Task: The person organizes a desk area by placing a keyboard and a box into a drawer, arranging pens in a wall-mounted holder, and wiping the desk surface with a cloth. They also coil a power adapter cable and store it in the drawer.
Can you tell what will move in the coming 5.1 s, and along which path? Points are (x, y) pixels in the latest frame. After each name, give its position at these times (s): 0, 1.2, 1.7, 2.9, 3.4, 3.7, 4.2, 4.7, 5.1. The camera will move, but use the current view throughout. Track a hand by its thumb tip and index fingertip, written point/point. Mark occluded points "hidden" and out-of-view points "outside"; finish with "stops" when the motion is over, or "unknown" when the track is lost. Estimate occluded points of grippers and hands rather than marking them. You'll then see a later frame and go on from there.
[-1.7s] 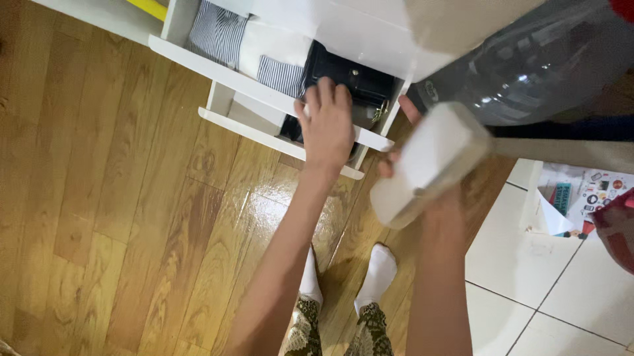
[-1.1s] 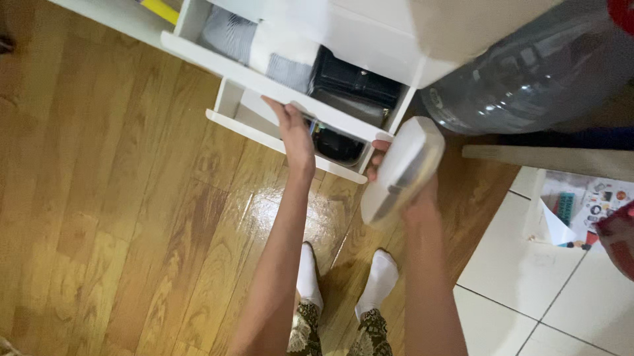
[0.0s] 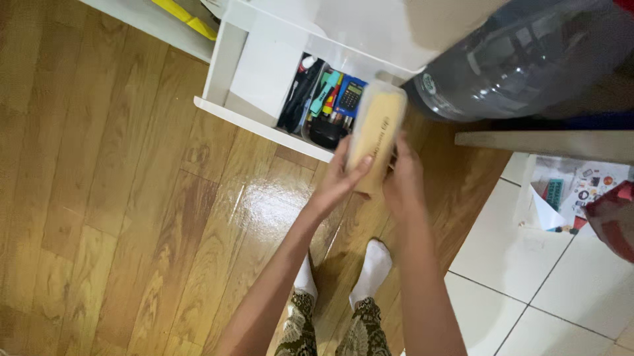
translucent glasses case with yellow cloth: (375, 136) (336, 144) (357, 153) (327, 140) (334, 135) (326, 135) (349, 160) (336, 131) (276, 57)
left hand: (367, 158)/(359, 134) (305, 132)/(354, 125) (341, 137)/(354, 136) (315, 140)/(316, 133) (325, 138)/(322, 131) (342, 135)/(323, 138) (336, 162)/(332, 163) (321, 145)/(325, 143) (281, 84)/(271, 77)
right hand: (405, 134)/(390, 130) (359, 150)/(364, 112) (357, 159)/(389, 119) (337, 176)/(356, 140) (339, 169)/(358, 142) (334, 190)/(351, 147) (360, 189)/(363, 172) (340, 154)/(343, 144) (297, 90)/(295, 79)

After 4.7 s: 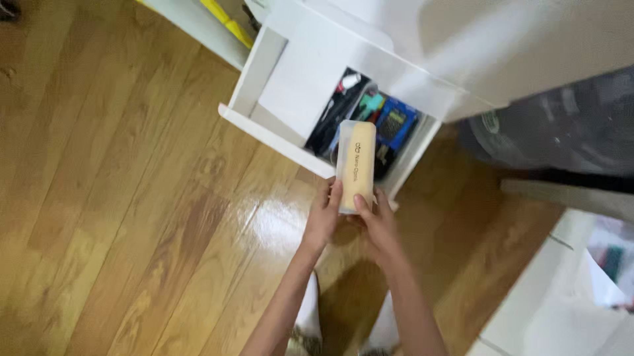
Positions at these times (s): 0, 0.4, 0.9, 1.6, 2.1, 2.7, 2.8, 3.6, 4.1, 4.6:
translucent glasses case with yellow cloth: (356, 166) (298, 82) (222, 78) (193, 56) (197, 145) (225, 176) (216, 178) (217, 126) (200, 131) (170, 152)
white and tan paper sheet: (300, 84) (300, 84) (281, 53) (266, 54) (278, 126) (225, 156) (238, 162) (201, 185) stops
white keyboard: hidden hidden hidden (261, 75) (243, 102) (186, 152) (191, 155) (171, 195) stops
white computer mouse: hidden hidden hidden (273, 93) (273, 93) (273, 93) (273, 93) (273, 107) (253, 100) (248, 179)
left hand: (337, 181)/(342, 178) (300, 111)/(291, 102) (219, 95)/(224, 93) (188, 91)/(191, 89) (188, 172)/(184, 162) (208, 198)/(207, 185) (205, 199)/(200, 188) (215, 153)/(210, 154) (192, 163)/(193, 161) (171, 182)/(172, 181)
right hand: (357, 193)/(361, 180) (317, 120)/(316, 106) (285, 89)/(301, 94) (299, 67)/(295, 68) (288, 185)/(293, 172) (269, 192)/(266, 176) (274, 182)/(271, 168) (274, 110)/(283, 90) (255, 105)/(266, 90) (255, 196)/(252, 167)

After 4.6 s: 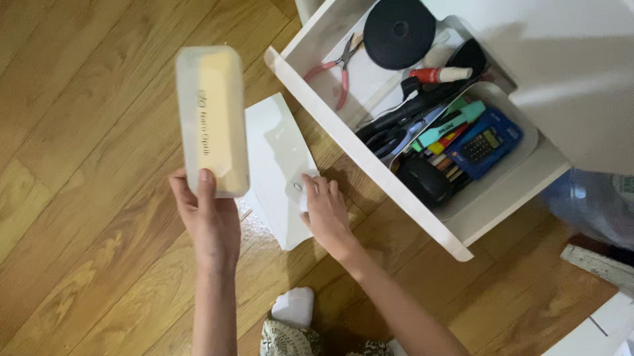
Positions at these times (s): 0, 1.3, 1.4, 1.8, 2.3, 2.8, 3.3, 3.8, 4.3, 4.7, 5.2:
translucent glasses case with yellow cloth: (213, 122) (262, 130) (258, 132) (286, 122) (346, 123) (337, 138) (350, 103) (354, 82) (336, 84) (336, 86) (329, 75)
white and tan paper sheet: (277, 163) (277, 163) (277, 163) (277, 163) (277, 163) (277, 163) (277, 163) (277, 163) (277, 163) (269, 199) (265, 181)
white keyboard: (207, 199) (207, 199) (207, 199) (207, 199) (207, 199) (207, 199) (207, 199) (207, 199) (207, 199) (228, 210) (215, 195)
white computer mouse: (308, 194) (301, 228) (301, 228) (301, 228) (301, 228) (301, 228) (301, 228) (301, 228) (301, 228) (301, 228) (292, 210)
pink-handled pliers: (338, 69) (356, 19) (349, 13) (405, 44) stops
left hand: (203, 173)/(199, 170) (250, 176)/(236, 166) (247, 176)/(235, 167) (277, 165)/(261, 156) (356, 177)/(338, 164) (340, 146)/(331, 136) (244, 200)/(232, 192) (259, 218)/(225, 212) (260, 226)/(224, 222) (264, 226)/(222, 223) (271, 222)/(231, 215)
right hand: (296, 216)/(304, 174) (356, 13)/(353, 13) (356, 7)/(352, 4) (366, 44)/(368, 77) (366, 155)/(355, 135) (371, 198)/(384, 117) (345, 138)/(371, 111) (332, 106)/(374, 96) (332, 83)/(334, 96) (326, 85)/(332, 97) (293, 199)/(294, 174)

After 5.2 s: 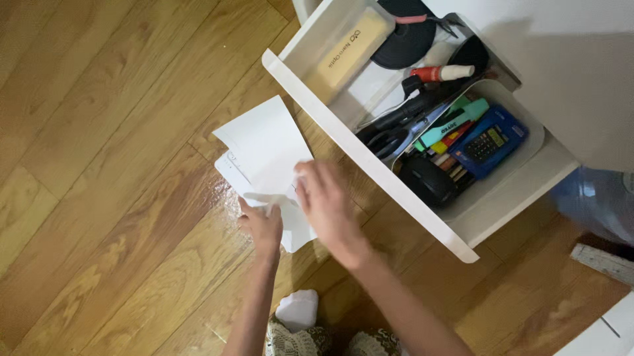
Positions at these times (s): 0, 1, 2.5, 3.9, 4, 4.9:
white and tan paper sheet: (274, 166) (269, 184) (294, 185) (326, 299) stops
white keyboard: (233, 173) (217, 189) (254, 219) (241, 189) (231, 190) (263, 201)
white computer mouse: (305, 190) (352, 103) (353, 110) stops
black round tape roll: (406, 38) (406, 38) (406, 38) (406, 38) (406, 38) (376, 23)
left hand: (276, 209)/(237, 201) (275, 200)/(249, 202) (287, 222)/(273, 195) (214, 213)/(223, 200) (203, 211)/(216, 197) (212, 199)/(230, 192)
right hand: (304, 181)/(306, 157) (332, 106)/(374, 71) (300, 102)/(310, 132) (290, 186)/(284, 174) (279, 193)/(273, 178) (372, 88)/(378, 23)

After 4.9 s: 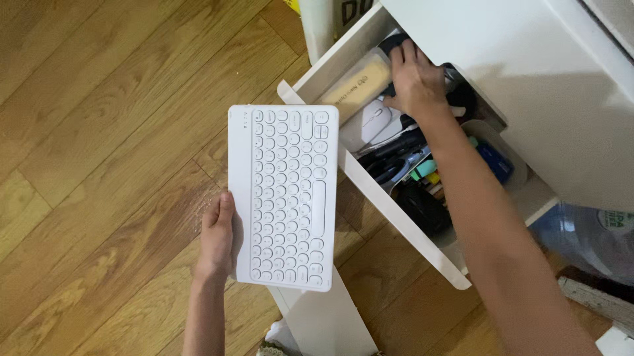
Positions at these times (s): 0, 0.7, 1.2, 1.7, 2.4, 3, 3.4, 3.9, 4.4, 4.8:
white keyboard: (283, 197) (287, 201) (344, 180) (392, 153) (386, 140) (386, 132) (387, 130) (377, 146) stops
pink-handled pliers: hidden (411, 69) (415, 83) hidden hidden hidden hidden hidden hidden hidden
black round tape roll: (396, 47) (387, 49) (401, 72) hidden hidden hidden hidden hidden hidden hidden
long black hair straightener: (406, 141) (406, 141) (406, 141) (406, 141) (406, 141) (426, 179) (420, 174) (441, 156) (450, 166) (474, 173)
left hand: (225, 195)/(242, 193) (230, 197)/(244, 192) (299, 145)/(305, 149) (371, 173)/(343, 128) (367, 183)/(342, 188) (379, 185)/(398, 152) (397, 179)/(401, 156) (423, 172)/(436, 157) (425, 175)/(435, 157) (422, 164)/(428, 146)
right hand: (386, 106)/(397, 48) (376, 76)/(386, 51) (393, 185)/(385, 173) (444, 145)/(433, 143) (412, 144)/(424, 163) (442, 168)/(455, 147) (446, 158)/(451, 144) (423, 160)/(435, 139) (445, 148)/(445, 140) (460, 179)/(465, 157)

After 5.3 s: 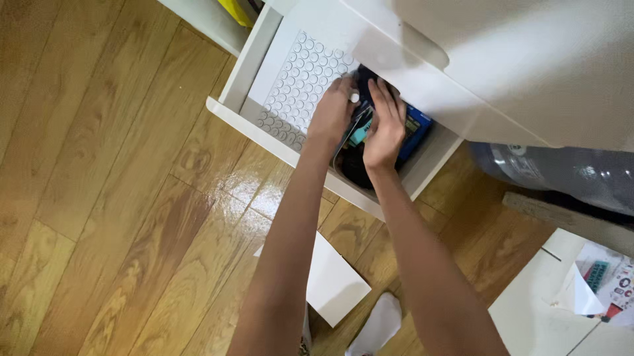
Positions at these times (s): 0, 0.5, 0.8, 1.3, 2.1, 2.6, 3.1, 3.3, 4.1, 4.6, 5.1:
white drawer of stationery: (330, 111) (330, 111) (330, 111) (330, 111) (330, 111) (330, 111) (330, 111) (319, 133) (303, 85) hidden hidden
white and tan paper sheet: (324, 275) (324, 275) (324, 275) (365, 306) (273, 173) (267, 116) (287, 102) (287, 102) hidden hidden hidden
red and white glue stick: (354, 97) (321, 134) (321, 134) (321, 134) (321, 134) (321, 134) (321, 134) (321, 134) hidden hidden hidden
long black hair straightener: (363, 94) (339, 115) (286, 194) (286, 194) (286, 194) (286, 194) (286, 194) (286, 194) hidden hidden hidden
left hand: (353, 102)/(354, 78) (325, 117)/(318, 97) (260, 238)/(243, 260) (304, 248)/(305, 257) (232, 281)/(234, 267) (249, 158)/(240, 168) (250, 192)/(232, 186) (291, 190)/(283, 175) (306, 150)/(292, 115) unknown
right hand: (379, 109)/(375, 80) (368, 103)/(372, 73) (330, 236)/(325, 216) (321, 290)/(337, 249) (307, 131)/(300, 124) (306, 163)/(332, 133) (327, 251)/(331, 235) (339, 230)/(339, 211) (344, 173)/(359, 118) unknown

